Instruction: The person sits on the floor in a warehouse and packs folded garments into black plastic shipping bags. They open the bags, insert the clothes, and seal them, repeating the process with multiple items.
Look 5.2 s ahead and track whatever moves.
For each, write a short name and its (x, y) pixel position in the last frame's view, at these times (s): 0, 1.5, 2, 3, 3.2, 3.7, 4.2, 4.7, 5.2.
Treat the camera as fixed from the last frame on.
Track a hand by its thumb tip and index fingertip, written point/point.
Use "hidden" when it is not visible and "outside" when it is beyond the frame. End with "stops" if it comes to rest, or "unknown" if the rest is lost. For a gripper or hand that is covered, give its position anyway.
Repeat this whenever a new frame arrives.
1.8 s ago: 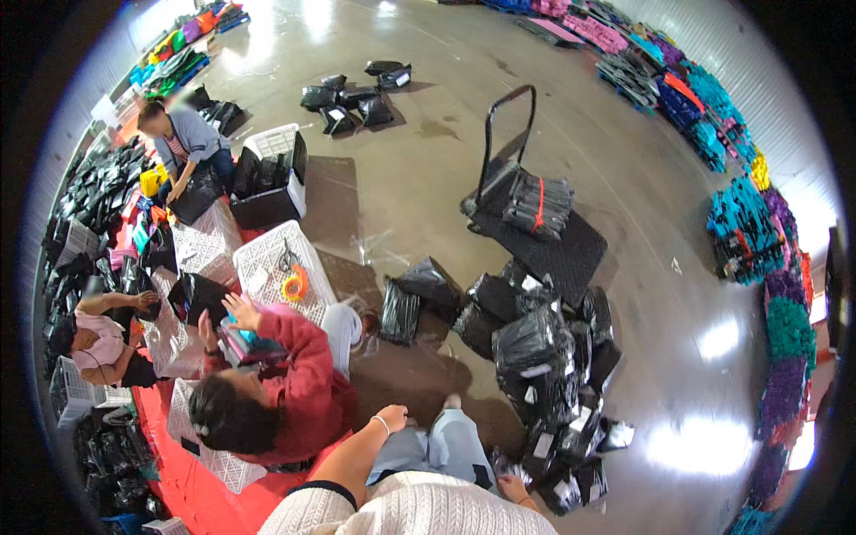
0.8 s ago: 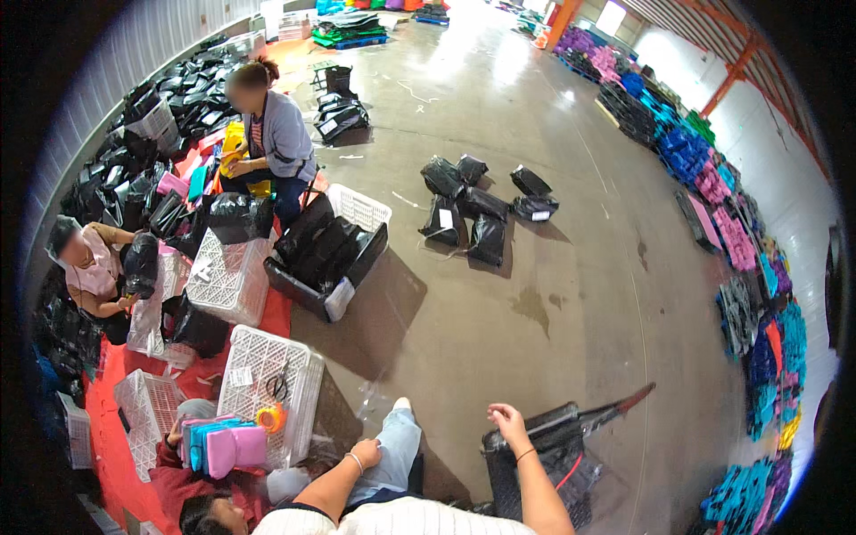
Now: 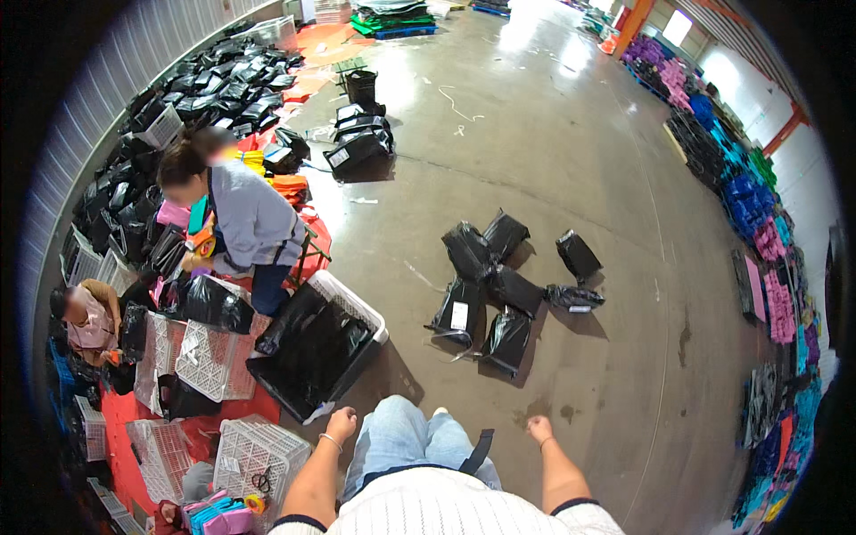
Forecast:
black bag with grey and teal items: (357, 154) (355, 145) (355, 157) (368, 142) (372, 136) (365, 147) (363, 140) (369, 143) (372, 138)
black bag with blue and pink items: (368, 135) (368, 135) (368, 135) (348, 122) (344, 122) (349, 130) (349, 128) (353, 141) (355, 135)
black bag with pink and dark items: (361, 124) (361, 124) (361, 124) (361, 124) (361, 124) (361, 124) (361, 124) (367, 153) (368, 125)
left hand: (354, 416)/(353, 412) (381, 141)/(371, 137) (366, 140)/(368, 138) (359, 135)/(359, 132) (355, 132)/(356, 130) (339, 142)/(338, 140) (352, 128)/(352, 127) (355, 134)/(355, 133) (360, 131)/(359, 130)
right hand: (529, 422)/(527, 422) (419, 138)/(417, 140) (399, 151)/(399, 152) (362, 115)/(365, 114) (359, 116)/(364, 116) (364, 126)/(366, 127) (374, 121)/(373, 125) (393, 150)/(390, 152) (386, 121)/(388, 121)

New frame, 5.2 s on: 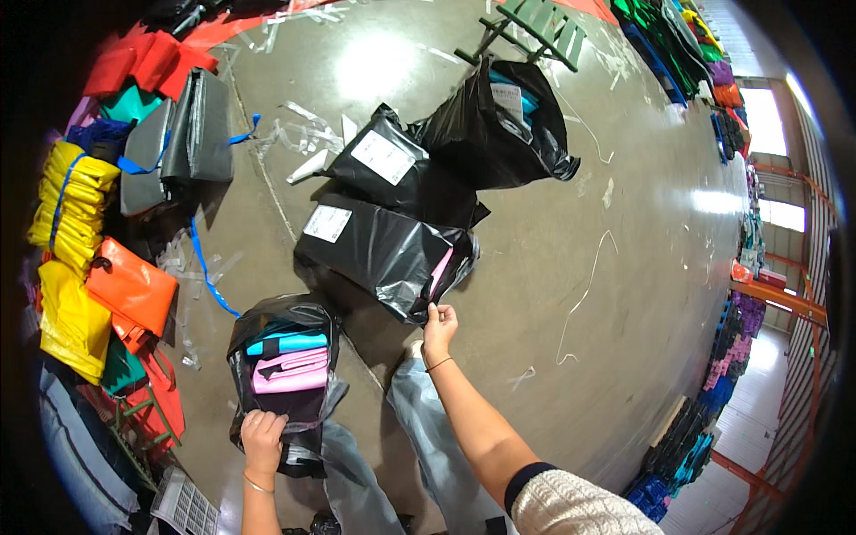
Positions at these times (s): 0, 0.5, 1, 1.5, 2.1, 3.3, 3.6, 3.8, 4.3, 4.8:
black bag with grey and teal items: (302, 452) (314, 474) (330, 520) outside outside (156, 530) stops
black bag with blue and pink items: (285, 364) (277, 390) (250, 519) outside outside outside outside stops
black bag with pink and dark items: (388, 255) (372, 229) (335, 321) outside outside (96, 505) (114, 491) (115, 491) (110, 500) (107, 489)
left hand: (280, 427)/(283, 421) (282, 459)/(281, 450) outside outside outside outside outside outside outside outside
right hand: (430, 302)/(430, 309) (416, 256)/(423, 262) (356, 312)/(369, 313) outside unknown

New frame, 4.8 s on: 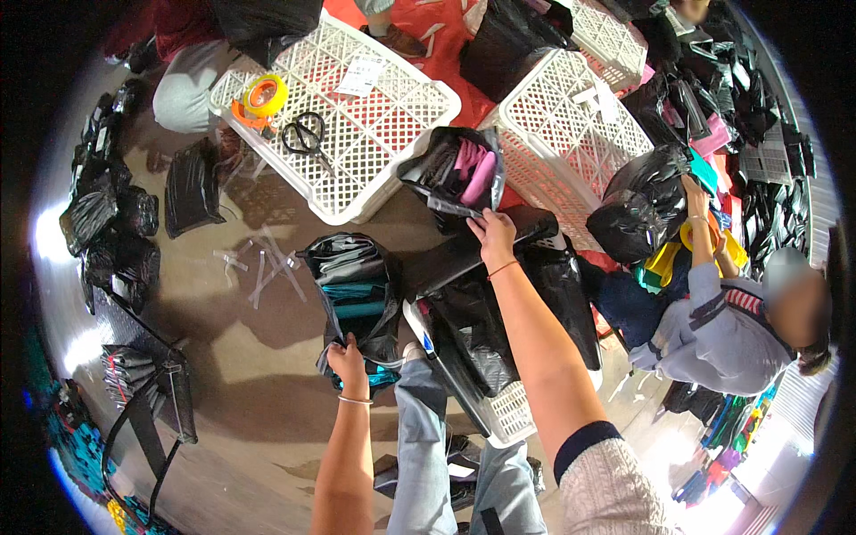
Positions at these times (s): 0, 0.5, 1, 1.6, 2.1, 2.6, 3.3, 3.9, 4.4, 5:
black bag with grey and teal items: (353, 284) (357, 284) (373, 263) (327, 302) (388, 257) (383, 262) (376, 264) (372, 261) (372, 261) hidden
black bag with blue and pink items: (366, 370) (360, 368) (360, 355) (351, 370) (307, 340) (265, 248) (272, 232) (276, 229) (276, 229) hidden
left hand: (349, 334)/(347, 353) (353, 333)/(350, 352) (340, 321)/(328, 325) (331, 367)/(319, 362) (305, 369)/(298, 368) (268, 287)/(271, 284) (256, 262)/(259, 240) (266, 258)/(265, 227) (360, 405)/(355, 400) (621, 440)/(622, 435)
right hand: (485, 207)/(489, 211) (372, 275)/(388, 269) (416, 230)/(424, 235) (346, 273)/(347, 274) (440, 219)/(445, 225) (435, 229)/(442, 235) (411, 239)/(414, 214) (446, 341)/(444, 322) (552, 461)/(555, 453) (586, 499)/(584, 497)

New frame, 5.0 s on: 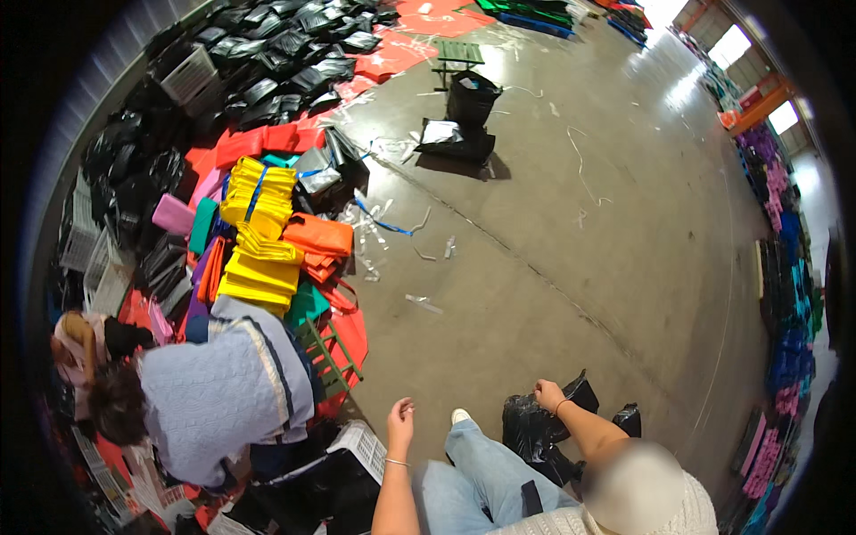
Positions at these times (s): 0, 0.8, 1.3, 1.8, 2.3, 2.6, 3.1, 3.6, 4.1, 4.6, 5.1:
black labelled bag with pink and grey items: (455, 142) (455, 142) (455, 142) (448, 159) (448, 157) (450, 131) (491, 131) (562, 194) (623, 328) (623, 479) outside
black bag with teal, grey and pink items: (471, 100) (471, 100) (471, 100) (471, 100) (471, 97) (463, 91) (470, 88) (480, 107) (497, 192) (498, 413) outside
left hand: (410, 410)/(409, 402) (372, 233)/(370, 234) (487, 168)/(486, 171) (488, 191)/(471, 197) (486, 191)/(488, 192) (477, 160)/(477, 164) (519, 163)/(523, 161) (599, 216)/(598, 214) (640, 323)/(640, 313) (645, 468)/(645, 462) outside
right hand: (535, 391)/(535, 389) (523, 266)/(518, 265) (517, 143)/(515, 143) (497, 111)/(493, 102) (499, 105)/(494, 102) (489, 92)/(481, 90) (482, 72)/(486, 71) (494, 88)/(497, 83) (513, 165)/(514, 153) (528, 435)/(518, 419) outside

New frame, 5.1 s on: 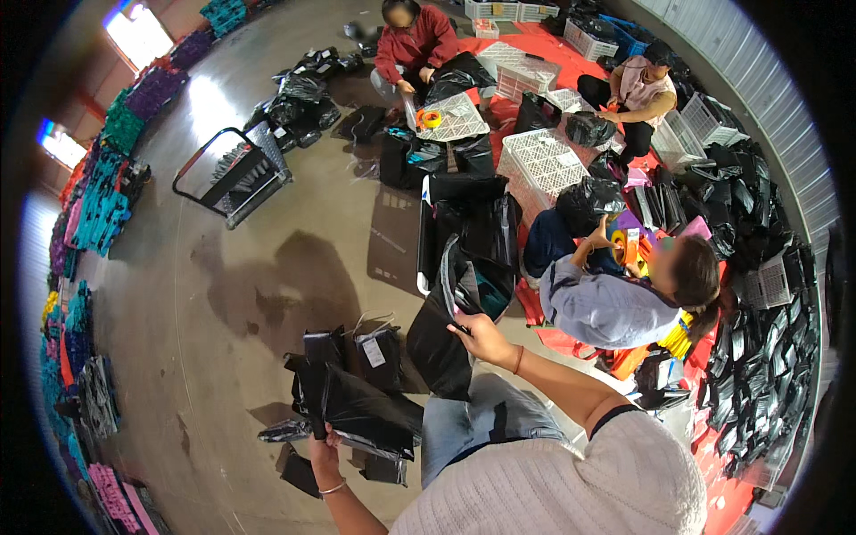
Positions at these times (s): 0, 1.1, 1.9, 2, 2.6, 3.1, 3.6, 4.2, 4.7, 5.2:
black labelled bag with pink and grey items: (356, 408) (330, 155) (358, 148) (361, 148) (388, 176) (380, 187) (374, 187) (376, 191) (381, 175) (381, 175)
black bag with teal, grey and pink items: (457, 317) (444, 154) (411, 166) (406, 170) (396, 213) (403, 207) (404, 212) (398, 200) stops
left hand: (317, 420)/(325, 428) (301, 171)/(306, 169) (338, 164)/(340, 160) (342, 164)/(345, 162) (380, 200)/(383, 200) (365, 218)/(361, 223) (361, 222)/(362, 225) (360, 221)/(356, 225) (336, 213)/(341, 211) (330, 223)/(338, 223)
right hand: (449, 329)/(459, 328) (400, 156)/(406, 160) (373, 157)/(374, 158) (365, 164)/(368, 165) (380, 229)/(381, 229) (386, 181)/(397, 183) (392, 177)/(392, 178) (401, 196)/(404, 192) (384, 245)/(392, 246) (342, 286)/(350, 304)

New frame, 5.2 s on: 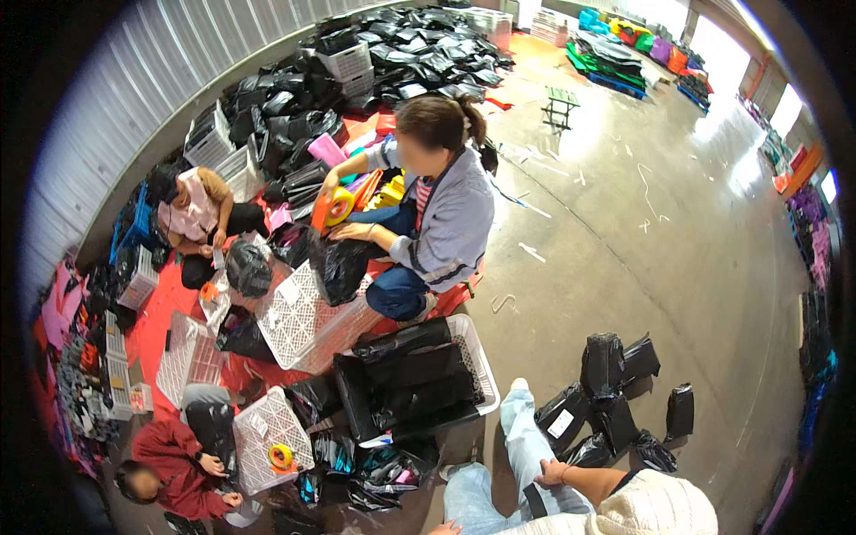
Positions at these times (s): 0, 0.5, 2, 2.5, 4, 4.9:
green folding stool: (560, 104) (560, 104) (560, 104) (560, 104) (538, 123) (563, 172)
left hand: (460, 526)/(450, 520) (490, 479)/(479, 478) (547, 196)/(541, 202) (559, 152)/(553, 160) (608, 141)/(607, 142) (591, 179)/(584, 185)
right hand: (532, 479)/(542, 464) (574, 418)/(576, 412) (600, 210)/(596, 218) (590, 153)/(589, 161) (556, 123)/(555, 125) (556, 156)/(551, 166)

